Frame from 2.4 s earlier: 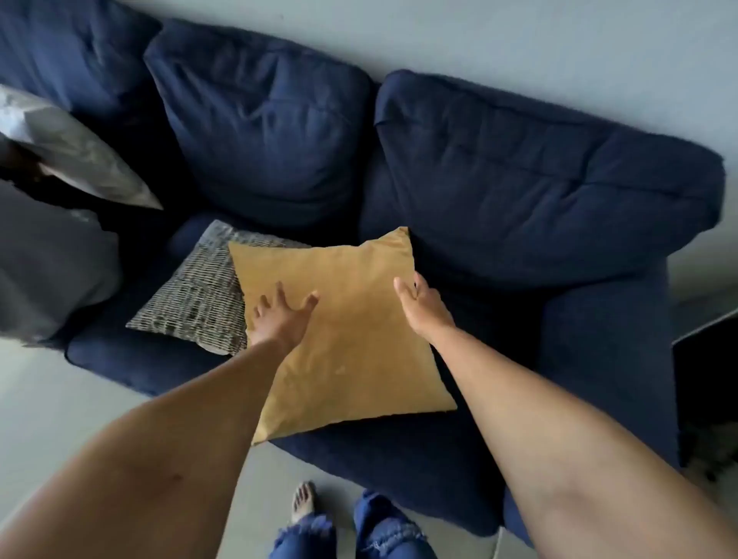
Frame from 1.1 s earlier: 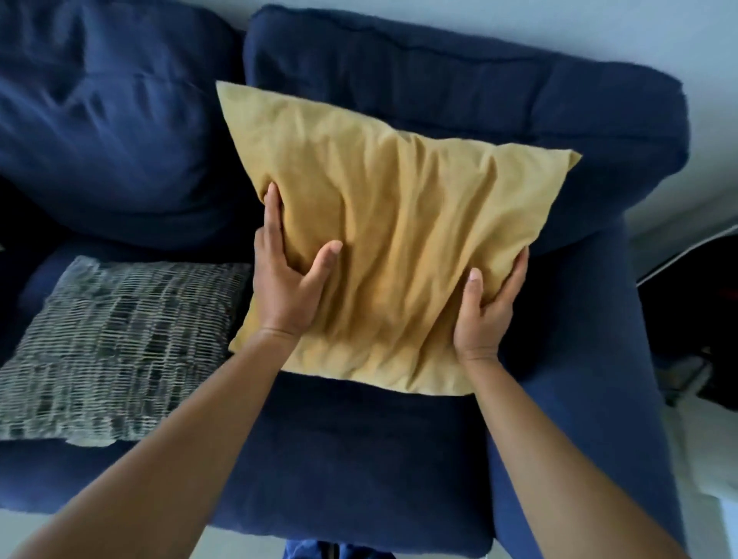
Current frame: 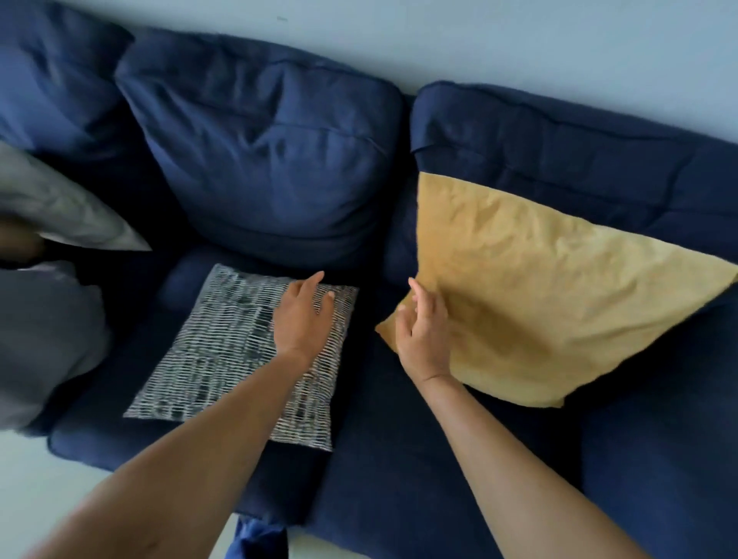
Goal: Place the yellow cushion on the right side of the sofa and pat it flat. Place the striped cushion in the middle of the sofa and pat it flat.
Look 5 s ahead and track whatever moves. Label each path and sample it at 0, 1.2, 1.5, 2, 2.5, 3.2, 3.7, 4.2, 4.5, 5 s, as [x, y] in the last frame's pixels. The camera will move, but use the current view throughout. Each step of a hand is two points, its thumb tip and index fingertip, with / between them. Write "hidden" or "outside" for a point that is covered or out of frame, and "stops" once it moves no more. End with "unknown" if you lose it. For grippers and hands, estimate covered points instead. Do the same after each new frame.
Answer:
black and white striped cushion: [251, 352] [252, 262] [266, 239] [261, 233] [255, 225] [254, 217] [263, 215] [259, 216] [264, 217] [265, 220]
left hand: [329, 292]/[318, 273] [202, 239]/[171, 210] [223, 224]/[194, 193] [195, 165]/[172, 148] [186, 150]/[192, 153] [252, 207]/[251, 178] [249, 191]/[242, 162] [284, 219]/[286, 189] [247, 198]/[239, 168] [239, 196]/[231, 169]
right hand: [404, 306]/[412, 280] [298, 255]/[339, 243] [307, 245]/[350, 233] [353, 198]/[378, 197] [357, 196]/[367, 195] [273, 209]/[274, 178] [261, 211]/[269, 181] [317, 208]/[341, 186] [318, 206]/[347, 187] [303, 211]/[319, 183]

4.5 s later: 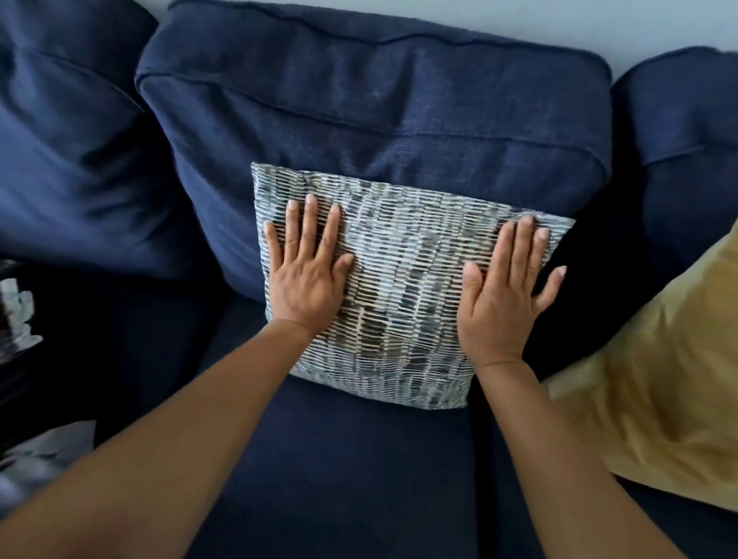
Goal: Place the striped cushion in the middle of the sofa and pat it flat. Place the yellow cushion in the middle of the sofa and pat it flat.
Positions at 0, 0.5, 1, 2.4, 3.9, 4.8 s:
yellow cushion: [698, 392] [698, 392] [698, 392] [698, 392] [698, 392] [728, 358]
black and white striped cushion: [394, 286] [394, 288] [389, 288] [389, 288] [366, 293] [366, 293]
left hand: [345, 252]/[328, 208] [333, 251]/[314, 210] [349, 303]/[326, 264] [316, 223]/[291, 181] outside outside
right hand: [480, 261]/[522, 227] [434, 265]/[463, 222] [377, 307]/[379, 267] [497, 251]/[533, 210] outside outside

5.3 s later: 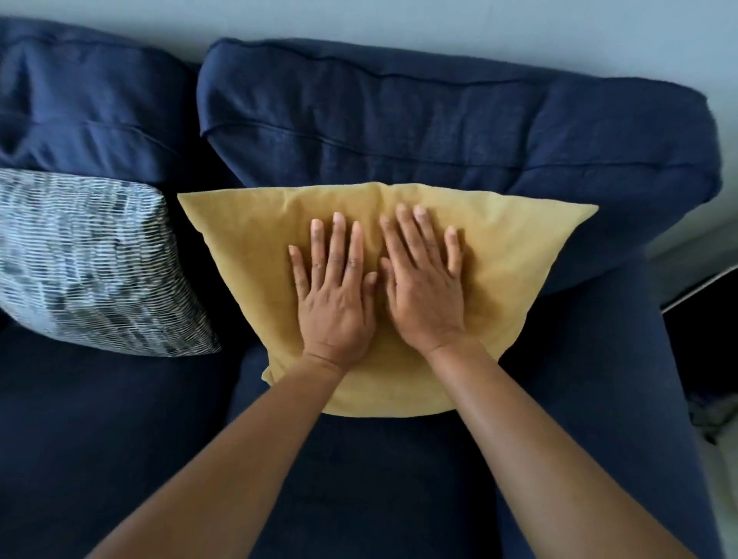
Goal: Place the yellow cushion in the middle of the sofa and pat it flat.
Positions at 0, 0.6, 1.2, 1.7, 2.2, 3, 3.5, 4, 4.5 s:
yellow cushion: [386, 294] [387, 279] [393, 280] [391, 277] [384, 282] [384, 285] [384, 290] [381, 290] [384, 284]
left hand: [368, 268]/[351, 224] [337, 236]/[330, 195] [379, 339]/[376, 287] [370, 333]/[353, 270] [361, 262]/[337, 210] [311, 202]/[285, 161] [275, 154]/[258, 168] [275, 177]/[261, 166] [335, 237]/[325, 195]
right hand: [386, 257]/[391, 214] [410, 295]/[427, 251] [470, 286]/[513, 255] [434, 325]/[458, 287] [379, 264]/[389, 219] [457, 215]/[475, 188] [499, 192]/[498, 201] [488, 205]/[493, 203] [462, 248]/[483, 210]

